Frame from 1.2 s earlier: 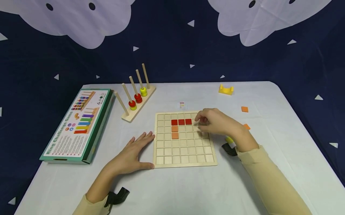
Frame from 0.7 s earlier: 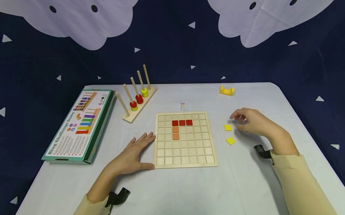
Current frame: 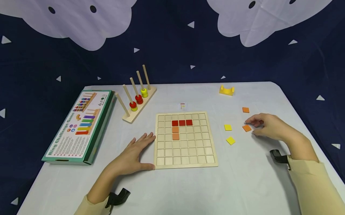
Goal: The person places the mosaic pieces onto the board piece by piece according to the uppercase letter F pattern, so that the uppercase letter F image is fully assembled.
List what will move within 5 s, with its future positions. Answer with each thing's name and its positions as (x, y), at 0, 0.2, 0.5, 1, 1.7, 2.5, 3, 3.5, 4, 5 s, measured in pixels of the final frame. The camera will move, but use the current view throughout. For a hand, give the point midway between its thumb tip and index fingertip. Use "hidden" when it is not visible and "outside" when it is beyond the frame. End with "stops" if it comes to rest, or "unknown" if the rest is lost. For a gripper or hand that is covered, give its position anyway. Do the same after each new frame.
orange square mosaic tile: (247, 128) (247, 128) (246, 127) (232, 125) (197, 129) (178, 138) (176, 144) stops
right hand: (251, 129) (248, 129) (247, 129) (233, 128) (199, 131) (181, 140) (178, 146) (179, 145) (180, 142) (223, 121)

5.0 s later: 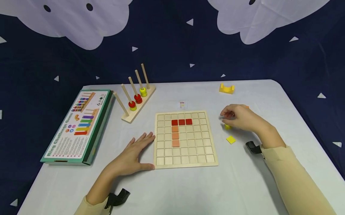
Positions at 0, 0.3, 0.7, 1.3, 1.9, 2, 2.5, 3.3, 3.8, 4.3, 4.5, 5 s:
orange square mosaic tile: (246, 108) (246, 108) (246, 108) (246, 108) (246, 108) (246, 108) (243, 109) (219, 119) (205, 126) (191, 135) (184, 140) (176, 150)
right hand: (223, 120) (236, 114) (242, 111) (246, 111) (248, 110) (248, 110) (243, 112) (221, 121) (207, 128) (193, 137) (186, 142) (178, 152)

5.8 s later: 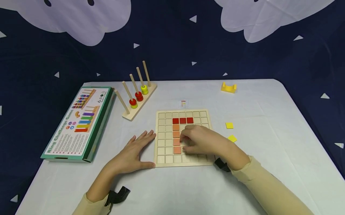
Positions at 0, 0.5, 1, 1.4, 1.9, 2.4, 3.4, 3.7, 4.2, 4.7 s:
yellow square mosaic tile: (229, 125) (229, 125) (229, 125) (229, 125) (229, 125) (229, 124) (216, 120) (209, 119) (193, 124) (184, 133)
right hand: (184, 145) (208, 128) (222, 123) (227, 123) (229, 125) (229, 126) (216, 121) (210, 121) (193, 126) (185, 135)

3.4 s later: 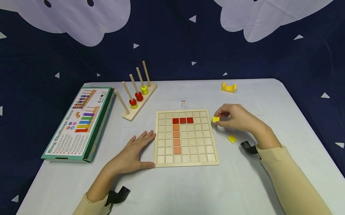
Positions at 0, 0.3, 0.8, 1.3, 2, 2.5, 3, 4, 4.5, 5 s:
yellow square mosaic tile: (216, 119) (209, 119) (192, 124) (184, 133) stops
right hand: (216, 121) (210, 121) (193, 126) (185, 135) (184, 136) (185, 136) (192, 131) (226, 138) (230, 140) (230, 139)

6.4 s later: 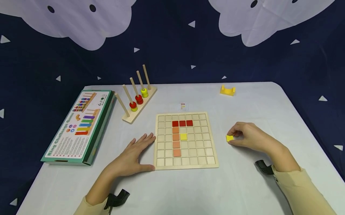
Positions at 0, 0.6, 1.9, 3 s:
yellow square mosaic tile: (230, 138) (222, 134) (193, 136) (192, 137)
right hand: (230, 140) (222, 137) (194, 138) (192, 139)

